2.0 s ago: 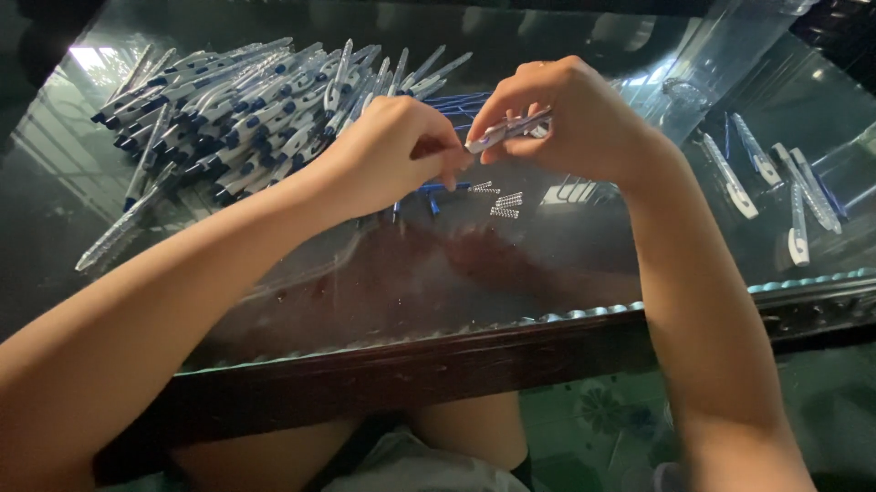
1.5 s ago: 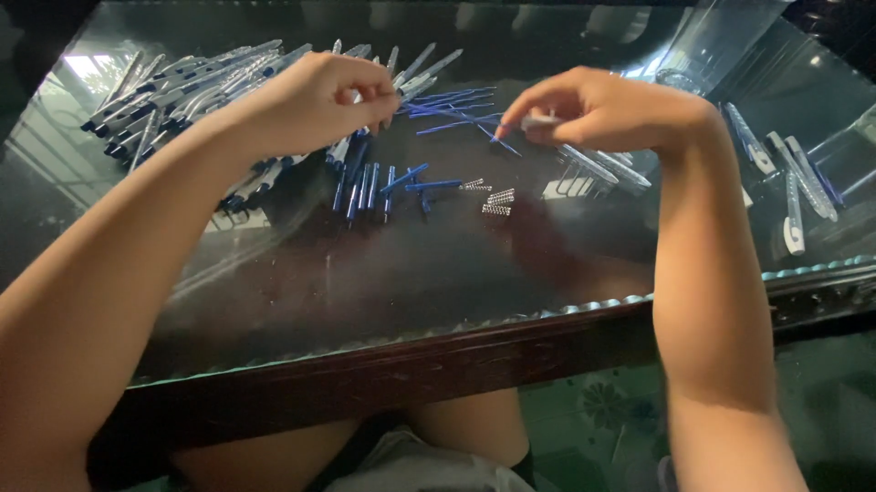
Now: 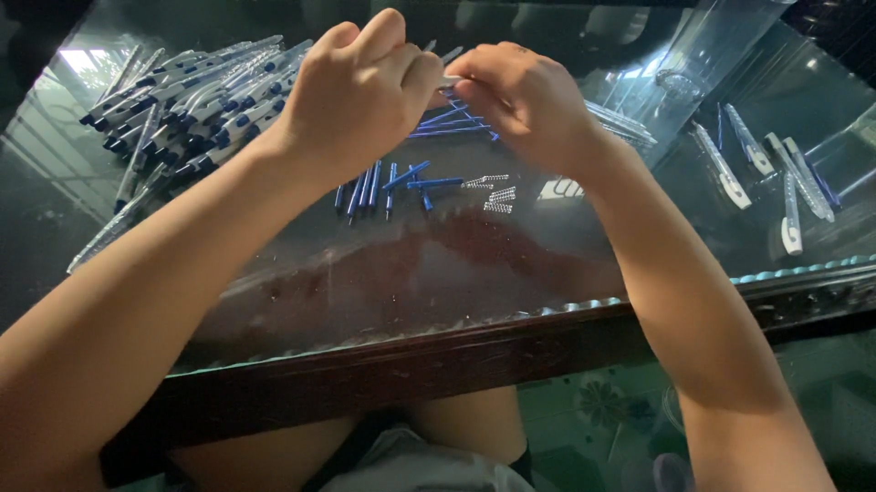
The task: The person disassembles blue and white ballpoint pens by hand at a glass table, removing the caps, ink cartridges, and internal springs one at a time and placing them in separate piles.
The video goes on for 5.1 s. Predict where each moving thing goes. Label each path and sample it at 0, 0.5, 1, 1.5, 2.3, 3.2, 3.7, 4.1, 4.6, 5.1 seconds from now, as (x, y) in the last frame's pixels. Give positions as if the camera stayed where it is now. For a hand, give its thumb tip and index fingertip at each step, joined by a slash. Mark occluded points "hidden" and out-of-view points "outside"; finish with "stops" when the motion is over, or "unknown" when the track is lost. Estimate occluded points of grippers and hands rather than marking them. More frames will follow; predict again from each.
clear and white pen barrel: (450, 82) (466, 104) (515, 95) (493, 121) (516, 112) (580, 123) hidden hidden hidden hidden
clear and white pen barrel: hidden hidden hidden hidden hidden hidden (458, 53) (470, 90) (487, 91) (460, 113)
left hand: (430, 64)/(405, 81) (433, 106)/(401, 119) (369, 118)/(337, 131) (454, 140)/(432, 168) (417, 111)/(410, 129) (370, 116)/(369, 110) (421, 44)/(420, 61) (453, 100)/(391, 108) (453, 76)/(408, 146) (437, 126)/(397, 141)
right hand: (458, 85)/(446, 88) (461, 119)/(442, 101) (510, 105)/(474, 109) (485, 136)/(452, 128) (513, 140)/(471, 117) (552, 117)/(557, 100) (473, 74)/(447, 28) (460, 96)/(448, 97) (467, 97)/(437, 82) (463, 118)/(432, 111)

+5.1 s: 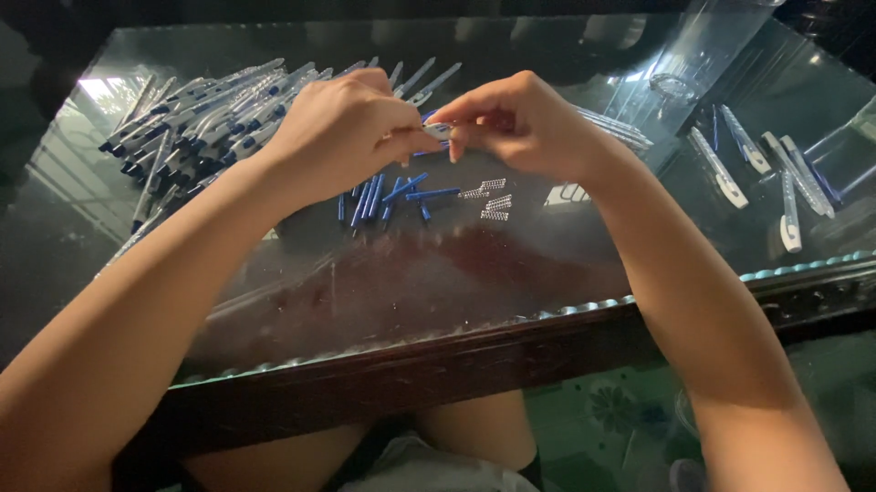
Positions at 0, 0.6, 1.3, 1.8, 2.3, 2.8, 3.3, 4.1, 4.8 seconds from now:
clear and white pen barrel: (454, 130) (472, 123) (479, 106) (525, 93) (512, 130) (555, 157) (575, 103) hidden hidden
clear and white pen barrel: hidden hidden hidden (432, 82) (432, 82) hidden hidden (463, 107) (518, 101)
blue pen cap: hidden hidden (430, 109) (382, 162) hidden hidden hidden hidden hidden
thin blue ink cartridge: hidden hidden hidden hidden (467, 136) (461, 110) hidden hidden hidden
left hand: (433, 143)/(395, 159) (431, 118)/(408, 157) (410, 109)/(394, 107) (365, 173)/(349, 169) (417, 132)/(427, 146) (460, 120)/(434, 103) (407, 112)/(405, 89) (442, 90)/(441, 81) (378, 154)/(361, 185)
right hand: (457, 135)/(427, 130) (445, 136)/(435, 122) (477, 114)/(445, 113) (539, 101)/(492, 100) (546, 141)/(479, 147) (538, 172)/(529, 173) (560, 107)/(561, 101) (458, 124)/(486, 142) (486, 112)/(471, 112)

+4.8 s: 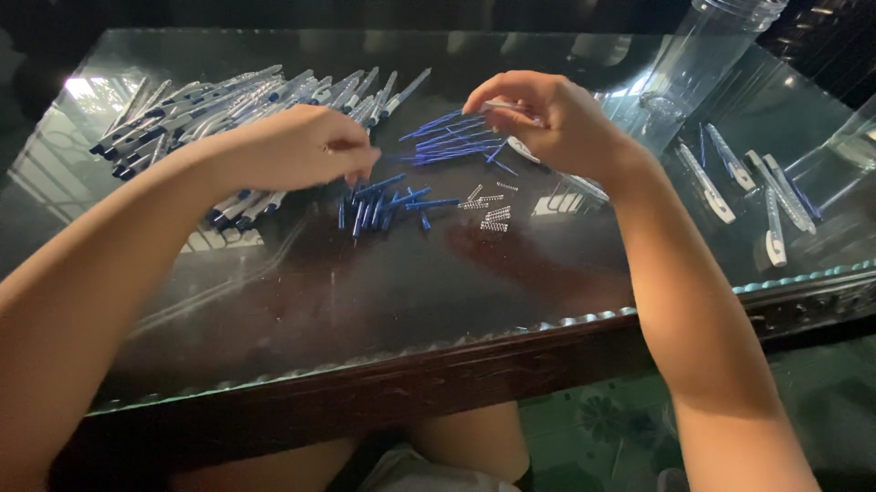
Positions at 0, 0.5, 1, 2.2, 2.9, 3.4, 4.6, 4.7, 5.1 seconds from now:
clear and white pen barrel: (513, 109) (512, 120) (537, 144) (577, 138) hidden hidden hidden hidden hidden
clear and white pen barrel: hidden hidden hidden hidden (457, 102) (453, 170) (427, 180) (426, 173) (482, 162)
left hand: (376, 158)/(358, 188) (457, 175)/(457, 200) (400, 118)/(390, 137) (392, 121)/(395, 104) (439, 88)/(416, 101) (417, 172)/(400, 195) (403, 189)/(391, 208) (395, 186)/(394, 200) (384, 190)/(387, 201)
right hand: (483, 119)/(468, 118) (455, 171)/(448, 173) (519, 165)/(503, 167) (541, 110)/(538, 91) (467, 105)/(444, 99) (447, 179)/(460, 179) (426, 187)/(408, 172) (431, 175)/(408, 165) (482, 164)/(458, 168)

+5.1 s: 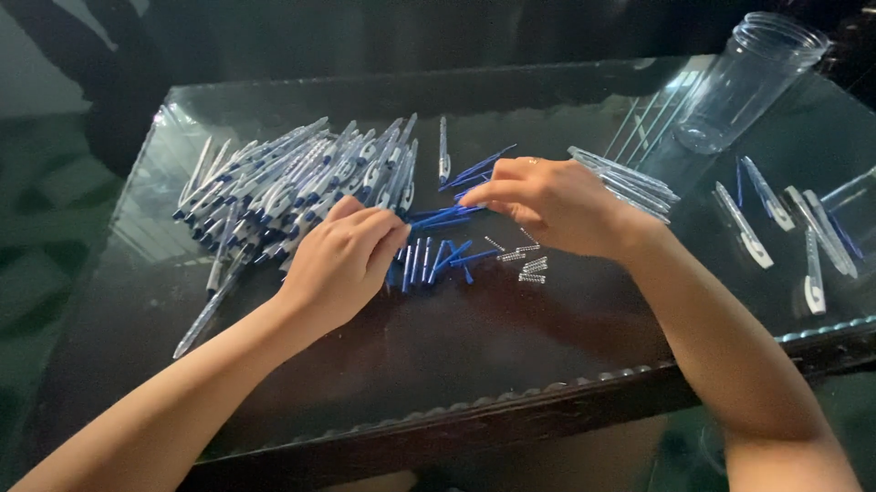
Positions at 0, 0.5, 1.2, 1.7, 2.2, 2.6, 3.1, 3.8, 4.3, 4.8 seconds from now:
clear and white pen barrel: (500, 202) (527, 190) (493, 219) (561, 195) (625, 219) (582, 169) hidden hidden hidden hidden
clear and white pen barrel: (443, 149) (443, 149) (443, 149) (443, 149) (444, 139) (444, 134) (505, 139) (454, 224) (486, 205) (549, 179)
blue pen cap: (426, 219) (412, 249) hidden hidden hidden hidden hidden hidden hidden hidden
blue pen cap: hidden hidden hidden hidden hidden hidden hidden hidden (439, 206) (420, 240)
thin blue ink cartridge: hidden hidden (447, 231) (476, 171) hidden hidden hidden hidden hidden hidden
left hand: (396, 234)/(400, 244) (397, 262)/(391, 254) (430, 234)/(428, 242) (439, 170)/(431, 179) (468, 170)/(446, 165) (444, 178)/(440, 156) (456, 127)/(468, 130) (452, 228)/(412, 231) (408, 205)/(395, 246) (401, 255)/(369, 259)
right hand: (499, 204)/(475, 209) (513, 194)/(498, 201) (492, 220)/(460, 228) (553, 197)/(528, 198) (563, 247)/(559, 243) (572, 172)/(554, 161) (499, 176)/(500, 105) (465, 229)/(442, 217) (481, 210)/(455, 202) (549, 191)/(514, 193)

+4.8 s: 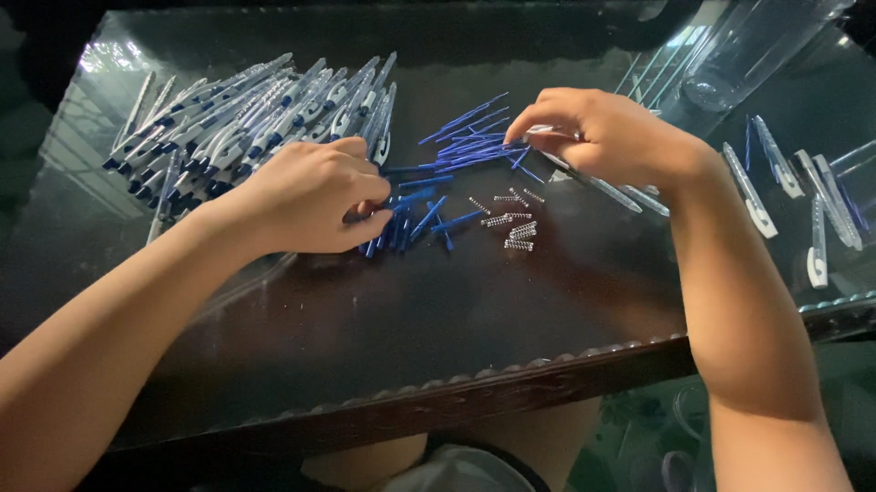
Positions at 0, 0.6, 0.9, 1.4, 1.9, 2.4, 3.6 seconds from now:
clear and white pen barrel: (550, 133) (535, 162) (579, 157) (619, 134) (617, 136) hidden hidden
clear and white pen barrel: hidden hidden hidden (380, 74) (378, 76) (454, 92) (517, 137)
thin blue ink cartridge: hidden (473, 173) (472, 117) (454, 105) stops
left hand: (388, 215)/(353, 218) (428, 177)/(426, 174) (424, 115)/(415, 117) (412, 145)/(385, 119) (375, 144)/(370, 102) (417, 111)/(409, 100) (406, 164)/(393, 190)
right hand: (547, 150)/(508, 150) (517, 179)/(482, 173) (545, 188)/(523, 186) (576, 158)/(552, 152) (571, 125)/(562, 107) (539, 106)/(541, 49) (515, 150)/(474, 139)

